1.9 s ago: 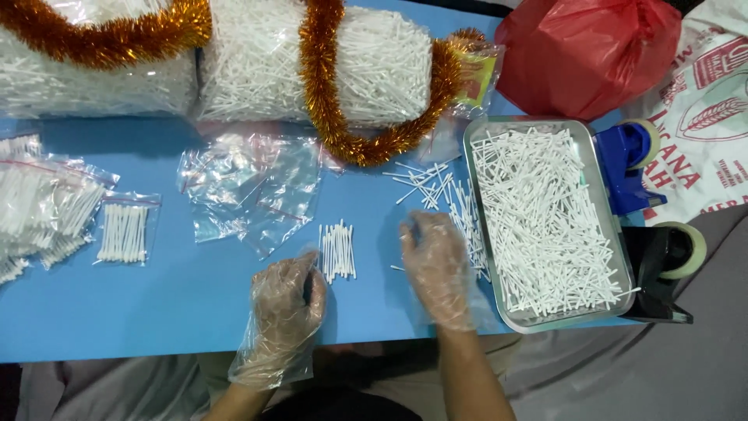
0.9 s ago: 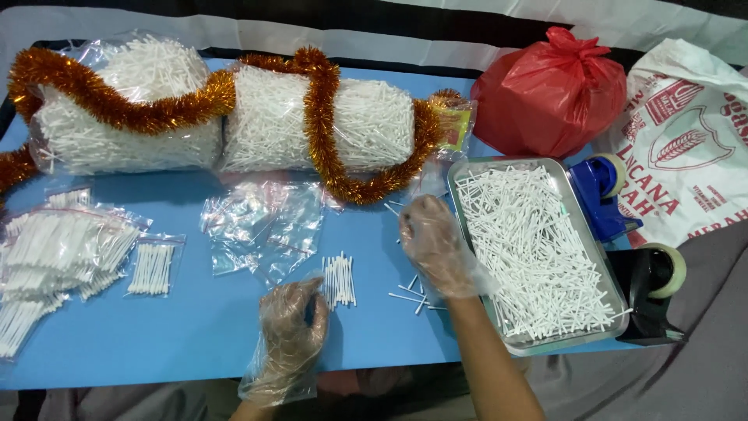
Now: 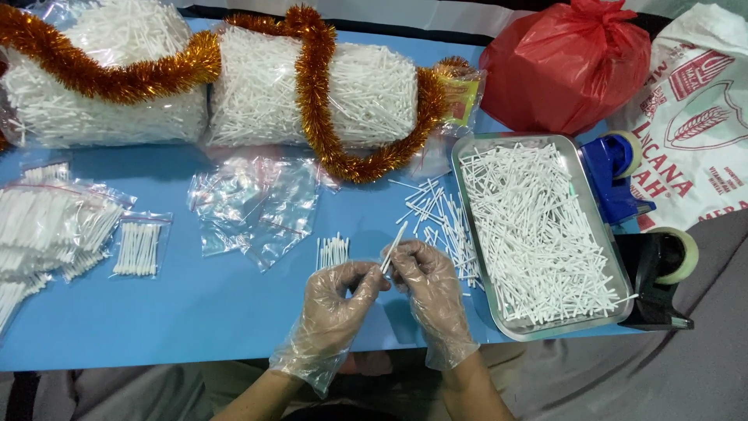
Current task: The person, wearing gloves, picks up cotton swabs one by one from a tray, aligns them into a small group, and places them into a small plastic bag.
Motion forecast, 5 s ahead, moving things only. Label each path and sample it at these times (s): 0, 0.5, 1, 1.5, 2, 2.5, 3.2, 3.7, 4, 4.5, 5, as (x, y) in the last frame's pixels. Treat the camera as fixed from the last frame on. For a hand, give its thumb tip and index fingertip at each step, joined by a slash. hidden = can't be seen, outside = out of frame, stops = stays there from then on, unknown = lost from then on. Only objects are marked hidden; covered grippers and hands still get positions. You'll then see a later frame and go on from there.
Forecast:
pair of cotton swabs: (393, 248) (384, 248) (376, 250) hidden hidden hidden hidden hidden hidden hidden hidden
single cotton swab: hidden hidden hidden hidden (402, 220) (387, 244) (360, 259) hidden hidden hidden hidden
left hand: (378, 270)/(390, 277) (380, 270)/(387, 282) (321, 272)/(319, 263) (316, 280)/(313, 254) (315, 280)/(319, 260) (316, 280)/(318, 259) (320, 280)/(321, 262) (316, 274)/(314, 256) (310, 240)/(281, 217) (295, 236)/(288, 232) (211, 212)/(179, 189)
right hand: (395, 252)/(385, 256) (385, 253)/(382, 266) (375, 266)/(369, 278) (349, 270)/(348, 263) (407, 226)/(405, 223) (388, 267)/(376, 259) (368, 261)/(369, 258) (356, 262)/(355, 258) (356, 262)/(358, 259) (359, 264)/(360, 264) (301, 255)/(296, 247)

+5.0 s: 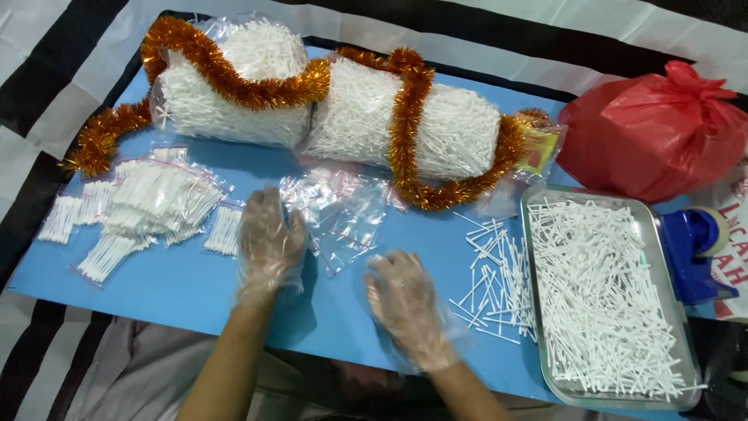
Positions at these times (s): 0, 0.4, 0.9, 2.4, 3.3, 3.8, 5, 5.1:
small clear zip bag: hidden (301, 201) (291, 183) (423, 196) stops
left hand: (295, 213)/(274, 189) (293, 197)/(287, 194) (279, 179)/(272, 170) (420, 203)/(429, 184) (423, 207)/(427, 189) (421, 210)/(426, 193) stops
right hand: (368, 269)/(366, 260) (285, 187)/(307, 182) (304, 178)/(303, 175) (425, 194)/(417, 197) (418, 193)/(413, 205) (419, 193)/(411, 208) (418, 196)/(411, 204) (414, 195)/(409, 200)

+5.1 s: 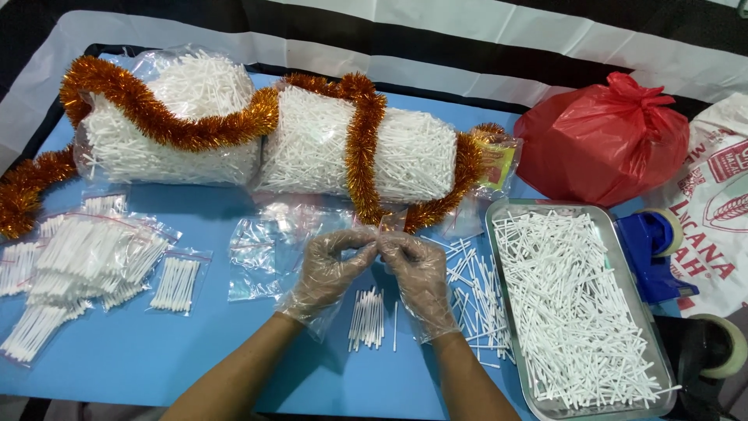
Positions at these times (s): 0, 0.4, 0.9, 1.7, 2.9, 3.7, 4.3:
small clear zip bag: (383, 236) (381, 238) (375, 246) (372, 255) (383, 264) (388, 255) (373, 258)
left hand: (384, 247)/(382, 233) (384, 246)/(381, 241) (377, 246)/(382, 251) (366, 251)/(370, 265) (384, 284)/(375, 251) (366, 255)/(346, 217) (387, 282)/(381, 239)
right hand: (374, 235)/(369, 240) (379, 238)/(377, 243) (373, 238)/(371, 241) (380, 251)/(379, 242) (385, 263)/(374, 264) (394, 253)/(390, 249) (381, 252)/(378, 246)

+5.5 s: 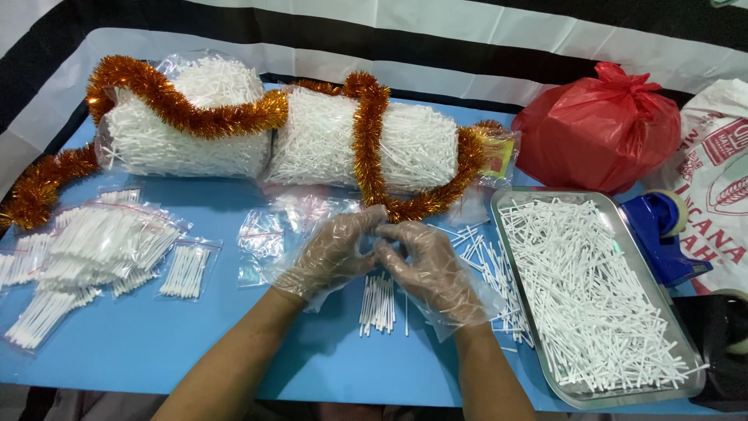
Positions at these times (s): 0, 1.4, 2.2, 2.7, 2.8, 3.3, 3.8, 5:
small clear zip bag: (376, 237) (370, 239) (371, 241) (375, 244) (378, 244) (381, 246) (374, 239) (386, 253)
small bunch of cotton swabs: hidden hidden (396, 287) (414, 258) (414, 249) (388, 240) hidden hidden
left hand: (382, 246)/(389, 218) (380, 239)/(376, 221) (378, 248)/(377, 222) (385, 248)/(386, 228) (386, 250)/(387, 231) (391, 256)/(393, 237) (391, 244)/(383, 208) (393, 256)/(400, 225)
right hand: (378, 243)/(372, 237) (379, 295)/(390, 293) (397, 297)/(400, 294) (419, 270)/(418, 263) (417, 261)/(416, 256) (397, 243)/(386, 238) (413, 289)/(395, 289) (446, 260)/(442, 266)

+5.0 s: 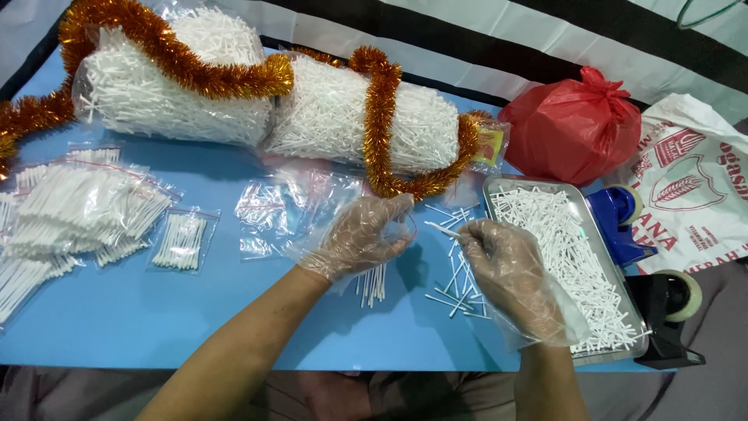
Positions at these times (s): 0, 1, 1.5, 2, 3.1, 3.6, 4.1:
aligned group of cotton swabs: (372, 285) (372, 285) (378, 271) (384, 278) (384, 278) (384, 278) (383, 262)
left hand: (404, 231)/(414, 201) (407, 216)/(406, 185) (405, 218)/(402, 184) (404, 217)/(402, 187) (411, 232)/(414, 206) (413, 217)/(405, 211) (409, 213)/(404, 182)
right hand: (463, 235)/(456, 240) (378, 275)/(401, 280) (384, 275)/(389, 280) (405, 271)/(401, 271) (411, 211)/(423, 231) (433, 224)/(433, 240) (397, 285)/(391, 279)

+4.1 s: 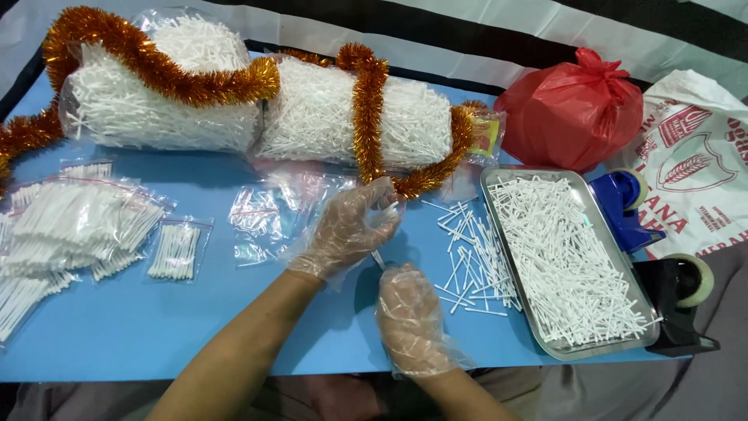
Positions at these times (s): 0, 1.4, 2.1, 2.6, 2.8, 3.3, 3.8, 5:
small clear zip bag: (381, 214) (394, 223) (391, 218) (397, 222) (397, 223) (397, 219) (393, 203) (403, 224)
aligned group of cotton swabs: (380, 261) (403, 213) (392, 219) (394, 225) (395, 226) (395, 222) (394, 203) (404, 225)
left hand: (400, 211)/(391, 179) (407, 227)/(407, 202) (409, 220)/(406, 202) (413, 221)/(412, 201) (416, 223)/(414, 202) (414, 224)/(411, 205) (417, 223)/(406, 185) (403, 223)/(403, 236)
right hand: (395, 284)/(389, 277) (412, 204)/(421, 218) (431, 288)/(421, 285) (454, 233)/(446, 233) (454, 226)/(447, 228) (411, 201)/(412, 197) (418, 189)/(411, 192) (414, 211)/(412, 192)

